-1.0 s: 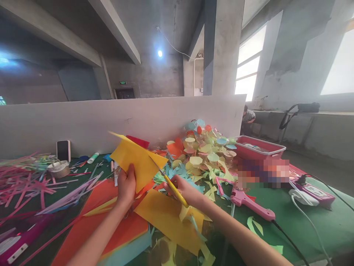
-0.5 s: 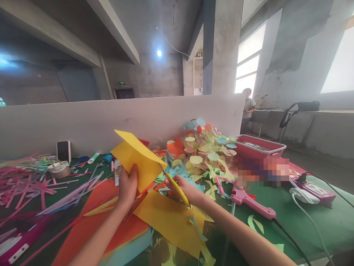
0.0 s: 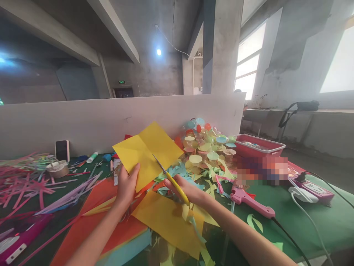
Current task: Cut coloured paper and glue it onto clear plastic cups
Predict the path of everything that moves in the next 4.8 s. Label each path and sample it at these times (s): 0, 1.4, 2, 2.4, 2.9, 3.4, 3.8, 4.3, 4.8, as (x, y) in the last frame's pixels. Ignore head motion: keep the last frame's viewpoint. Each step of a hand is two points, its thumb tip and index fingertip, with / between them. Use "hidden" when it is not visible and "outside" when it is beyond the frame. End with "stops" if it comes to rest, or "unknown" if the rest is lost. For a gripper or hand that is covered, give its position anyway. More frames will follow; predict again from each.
yellow-handled scissors: (172, 181) (174, 179) (175, 179) (173, 176) (173, 177) (173, 174) (172, 174) stops
yellow paper sheet: (147, 154) (155, 154) stops
left hand: (140, 164)/(135, 159) (147, 165)/(147, 164) (149, 166)/(149, 164) (151, 166)/(150, 164) (149, 165)/(148, 163) stops
right hand: (162, 186)/(176, 189) (163, 181)/(173, 184) (165, 178)/(172, 185) (165, 178)/(174, 187) (164, 181)/(172, 188) (166, 179)/(170, 189) (163, 187)/(172, 193) (164, 187)/(170, 193) (164, 184)/(169, 185)

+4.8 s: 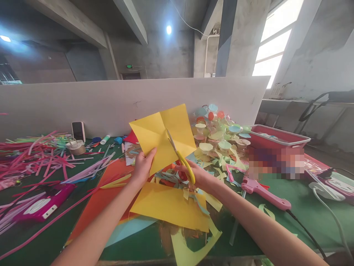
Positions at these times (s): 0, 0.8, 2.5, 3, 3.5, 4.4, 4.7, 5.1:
yellow-handled scissors: (180, 157) hidden hidden (187, 154) (187, 155) (189, 153) (190, 152) (191, 151)
yellow paper sheet: (163, 137) (168, 139) (169, 150) (168, 151) (169, 153) (170, 154) (168, 159) (168, 160)
left hand: (157, 148)/(157, 146) (163, 150)/(162, 149) (171, 156)/(168, 153) (164, 150)/(163, 151) (166, 152)/(165, 155) stops

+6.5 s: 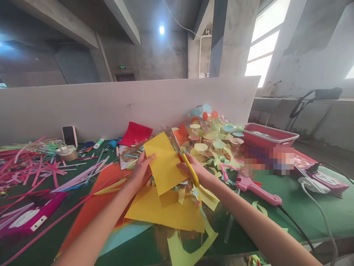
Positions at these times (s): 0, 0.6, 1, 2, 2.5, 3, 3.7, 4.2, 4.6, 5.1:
yellow-handled scissors: (184, 157) (185, 154) (185, 156) (186, 155) (194, 149) (181, 160) (180, 167) stops
yellow paper sheet: (164, 163) (166, 168) (167, 168) (168, 171) (159, 145) (149, 136) (147, 138) (157, 141) stops
left hand: (157, 154)/(156, 148) (139, 146)/(141, 151) unknown
right hand: (176, 166)/(181, 162) (180, 167)/(184, 163) (179, 167)/(186, 165) (178, 163)/(187, 165) (183, 145)/(186, 157) (171, 164)/(183, 171) (170, 173)/(185, 174) stops

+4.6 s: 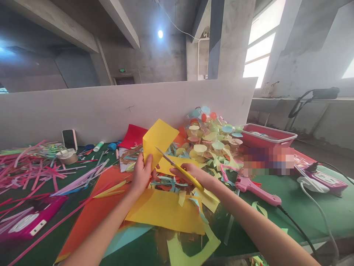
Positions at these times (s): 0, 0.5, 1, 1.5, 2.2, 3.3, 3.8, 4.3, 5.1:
yellow-handled scissors: (177, 167) (177, 166) (177, 167) (177, 167) (176, 166) (176, 166) (176, 166) (178, 164) (184, 158)
yellow paper sheet: (158, 143) (157, 141) (155, 141) (154, 141) (157, 141) (159, 141) (164, 147) (162, 156) (163, 160)
left hand: (153, 154)/(151, 159) (153, 154)/(151, 158) (152, 153)/(151, 156) (151, 153)/(151, 155) (153, 154)/(151, 154) (156, 154)/(153, 153) (160, 157)/(158, 155) (164, 160)/(164, 156) (165, 161)/(162, 159)
right hand: (170, 174)/(183, 177) (170, 174)/(183, 176) (171, 174)/(181, 177) (170, 174)/(182, 176) (170, 174)/(181, 176) (169, 175)/(180, 176) (168, 173)/(180, 175) (168, 171)/(181, 174) (173, 161)/(185, 170)

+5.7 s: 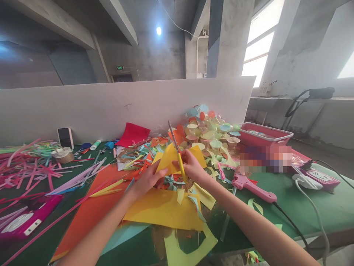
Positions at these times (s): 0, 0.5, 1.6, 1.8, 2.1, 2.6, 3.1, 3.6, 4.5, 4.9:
yellow-handled scissors: (179, 154) (182, 152) (219, 138) (216, 140) (216, 138) (216, 138) (214, 138) (196, 145) (187, 152) (188, 153)
yellow paper sheet: (169, 160) (166, 158) (188, 163) (189, 164) (188, 161) (197, 167) (199, 170) (170, 153) (170, 160) (170, 161)
small yellow paper square: (197, 155) (197, 155) (201, 162) (202, 166) (204, 167) (203, 169) (202, 171) (172, 154) (170, 161) (170, 162)
left hand: (169, 171)/(172, 167) (166, 159)/(166, 159) (192, 163)/(186, 154) (194, 162)/(190, 155) (189, 157)/(188, 154) unknown
right hand: (170, 164)/(180, 159) (175, 160)/(184, 156) (207, 134)/(211, 142) (205, 135)/(209, 142) (205, 135)/(209, 142) (205, 137)/(208, 141) (205, 136)/(209, 142) (185, 145)/(192, 149) (176, 159)/(185, 158) (176, 161)/(185, 158)

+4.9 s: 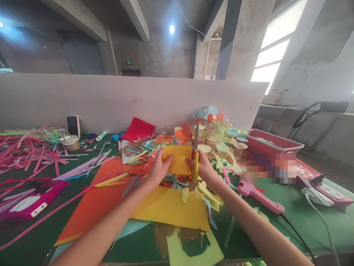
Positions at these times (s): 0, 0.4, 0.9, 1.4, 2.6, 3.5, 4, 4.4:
yellow paper sheet: (178, 160) (159, 149) (113, 159) (120, 160) (116, 166) stops
yellow paper rectangle: (175, 156) (175, 156) (175, 156) (175, 156) (175, 164) (176, 162) stops
small yellow paper square: (178, 160) (160, 150) (114, 160) (120, 161) (116, 167) stops
left hand: (175, 155)/(172, 152) (155, 148)/(154, 143) (103, 154)/(107, 148) (112, 158)/(115, 153) (172, 166)/(176, 168) (168, 162)/(169, 162) (165, 161)/(171, 161) (169, 167)/(172, 163)

